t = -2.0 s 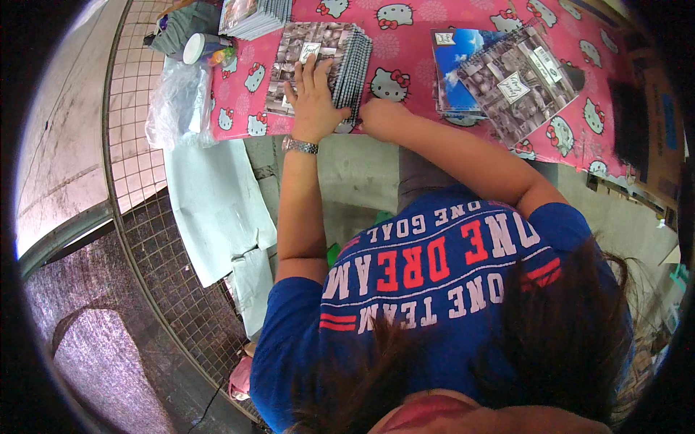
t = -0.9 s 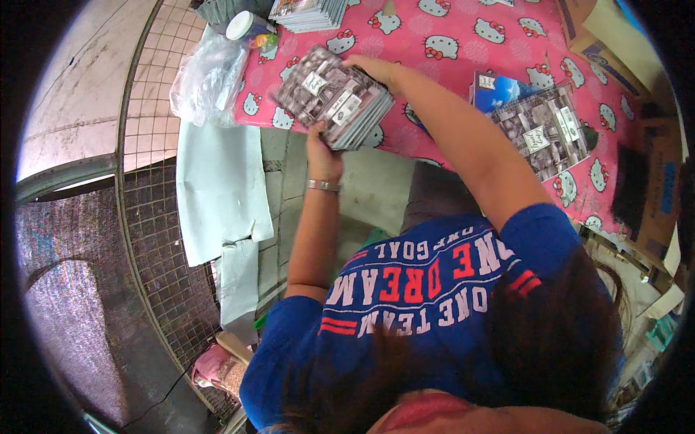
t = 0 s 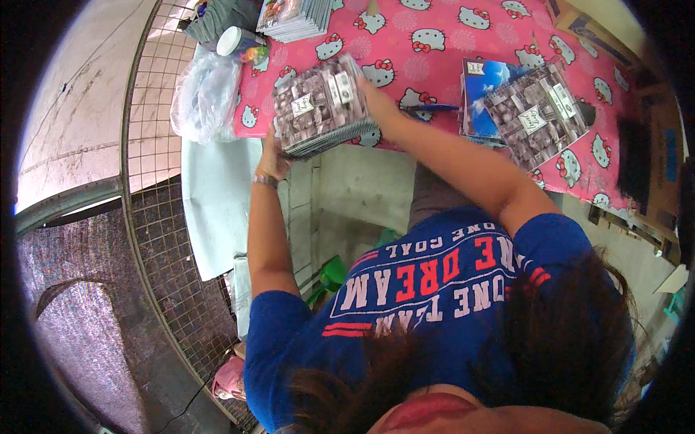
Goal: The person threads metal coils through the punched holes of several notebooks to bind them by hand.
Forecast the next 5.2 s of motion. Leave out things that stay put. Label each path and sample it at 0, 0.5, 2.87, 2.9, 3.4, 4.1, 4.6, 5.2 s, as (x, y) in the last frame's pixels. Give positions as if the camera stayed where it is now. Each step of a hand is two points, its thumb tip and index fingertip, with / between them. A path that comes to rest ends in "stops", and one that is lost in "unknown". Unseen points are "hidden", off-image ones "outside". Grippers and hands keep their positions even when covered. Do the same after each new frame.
blue-handled cutting pliers: (428, 107) hidden (363, 136) (363, 136) (372, 133) (368, 136) (370, 140) (374, 140)
left hand: (269, 122)/(297, 125) (311, 157)/(339, 149) (348, 149)/(346, 153) (349, 149)/(345, 153) (340, 153)/(345, 151) (351, 150)/(349, 146) (355, 152)/(351, 147) (360, 154)/(354, 150)
right hand: (360, 77)/(348, 86) (364, 58)/(373, 53) (376, 141)/(363, 125) (375, 141)/(365, 125) (390, 131)/(377, 119) (386, 132)/(376, 126) (385, 133)/(381, 128) (390, 139)/(384, 130)

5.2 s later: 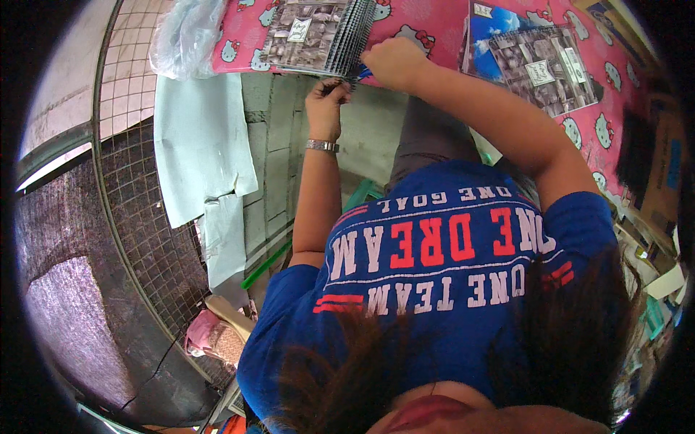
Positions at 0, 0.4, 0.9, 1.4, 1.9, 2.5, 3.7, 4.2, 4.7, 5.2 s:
blue-handled cutting pliers: (364, 73) (362, 74) (371, 72) (372, 70) (369, 73) (367, 70) (391, 83) (385, 82) (359, 74) (364, 74)
black coil offcuts: (329, 89) (334, 88) (330, 94) (333, 92) (335, 91) (334, 94) (183, 48) hidden hidden hidden
left hand: (346, 86)/(340, 81) (348, 85)/(343, 80) (338, 86)/(336, 82) (348, 85)/(343, 82) (351, 86)/(347, 86) (348, 88)/(347, 85) (197, 33)/(199, 34) (204, 27)/(205, 28) (350, 42)/(333, 19) (348, 44)/(334, 17)
right hand: (382, 73)/(376, 64) (377, 68)/(372, 60) (387, 70)/(381, 58) (388, 66)/(382, 57) (384, 66)/(385, 62) (381, 67)/(380, 60) (400, 84)/(394, 67) (395, 88)/(391, 68) (359, 90)/(351, 65) (361, 80)/(359, 65)

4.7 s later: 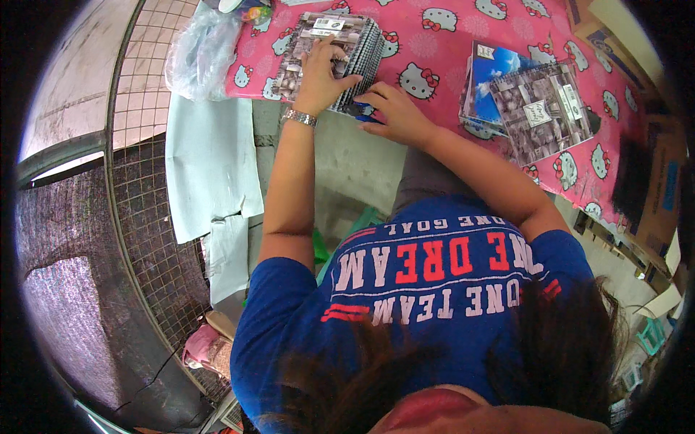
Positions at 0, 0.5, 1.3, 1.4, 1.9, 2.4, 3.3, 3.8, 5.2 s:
blue-handled cutting pliers: (366, 111) (370, 111) (372, 108) (371, 110) (373, 112) (376, 113) (376, 114) (370, 111) (379, 134)
left hand: (359, 78)/(343, 55) (357, 80)/(344, 53) (354, 88)/(347, 45) (353, 86)/(346, 44) (356, 90)/(348, 39) (357, 91)/(348, 37) (358, 92)/(349, 36) (353, 94)/(349, 37) (184, 67)/(202, 68)
right hand: (366, 127)/(359, 102) (368, 118)/(367, 102) (371, 123)/(368, 102) (369, 122)/(368, 106) (371, 122)/(370, 104) (373, 122)/(372, 105) (377, 128)/(370, 106) (375, 121)/(369, 102) (387, 140)/(379, 117)

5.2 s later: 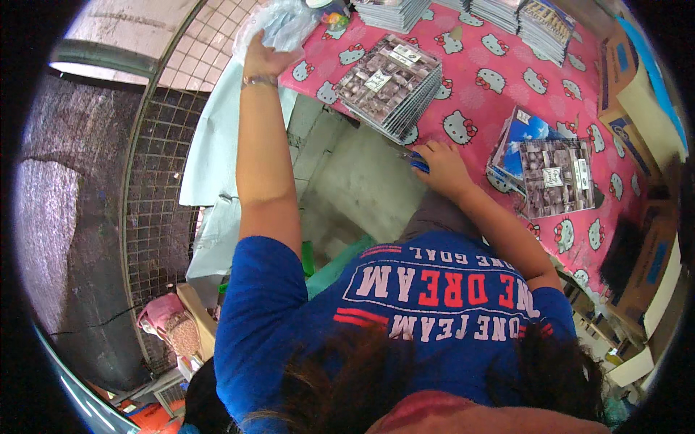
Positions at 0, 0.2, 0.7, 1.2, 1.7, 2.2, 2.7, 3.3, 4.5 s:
blue-handled cutting pliers: (416, 162) (437, 149) (445, 133) (452, 132) (448, 137) (447, 136) (445, 135) (444, 136) (469, 133)
left hand: (268, 33)/(279, 43) (313, 54)/(312, 54) (419, 109)/(411, 64) stops
right hand: (421, 170)/(421, 147) (427, 166)/(431, 143) (417, 156)/(421, 134) (415, 152)/(417, 142) (419, 158)/(420, 137) (418, 155)/(420, 140) (419, 156)/(419, 141) (419, 155)/(421, 142) (436, 141)/(444, 131)

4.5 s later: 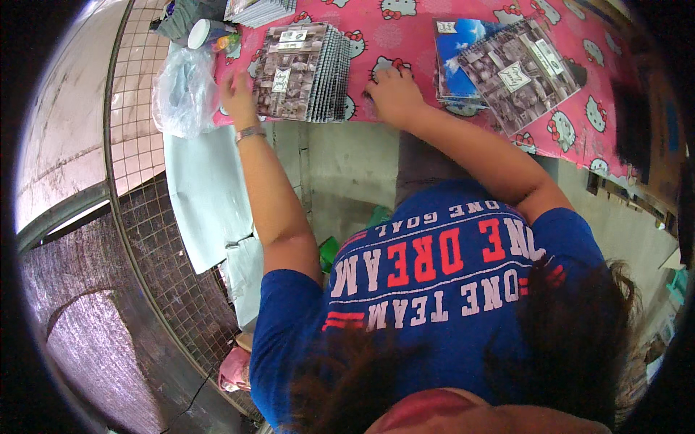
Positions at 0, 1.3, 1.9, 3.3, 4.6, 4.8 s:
stack of spiral notebooks with grey collage backs and Torre de Belem covers: (302, 74) (301, 91) (302, 106) (303, 50) outside outside
blue-handled cutting pliers: (368, 95) (401, 75) stops
left hand: (251, 69)/(246, 67) (274, 117)/(293, 100) (273, 133)/(285, 113) (321, 137)/(323, 132) outside outside
right hand: (373, 101)/(376, 86) (331, 30)/(345, 53) (335, 145)/(314, 107) outside outside outside

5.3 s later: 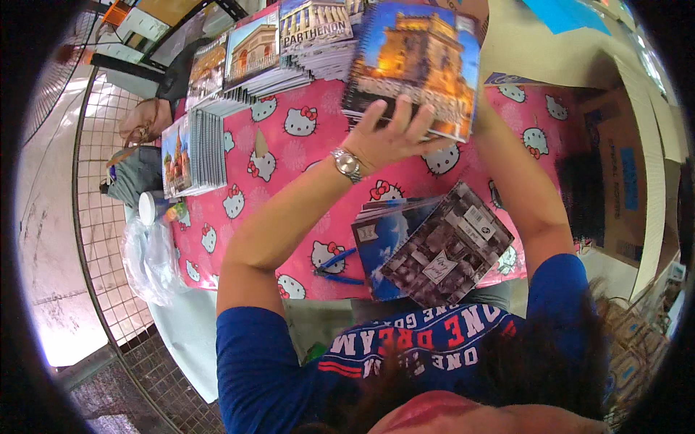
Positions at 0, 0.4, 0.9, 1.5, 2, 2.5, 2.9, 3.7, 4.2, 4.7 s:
stack of spiral notebooks with grey collage backs and Torre de Belem covers: (413, 71) (421, 103) (412, 111) (412, 118) (423, 103) (405, 111) (324, 64) (341, 24) (335, 81) (335, 81)
left hand: (425, 137)/(456, 132) (414, 162)/(445, 161) (359, 44)/(354, 21) (381, 101)/(371, 82) (402, 84)/(385, 58) (367, 119)/(375, 122) (271, 89)/(276, 69) (286, 9)/(290, 13) (343, 259)/(343, 240) outside
right hand: (470, 42)/(419, 43) (481, 67)/(436, 80) (480, 67)/(443, 81) (482, 70)/(438, 83) (464, 78)/(451, 81) (431, 101)/(439, 70) (339, 28)/outside outside (507, 197)/(504, 176) (510, 245)/(511, 218)

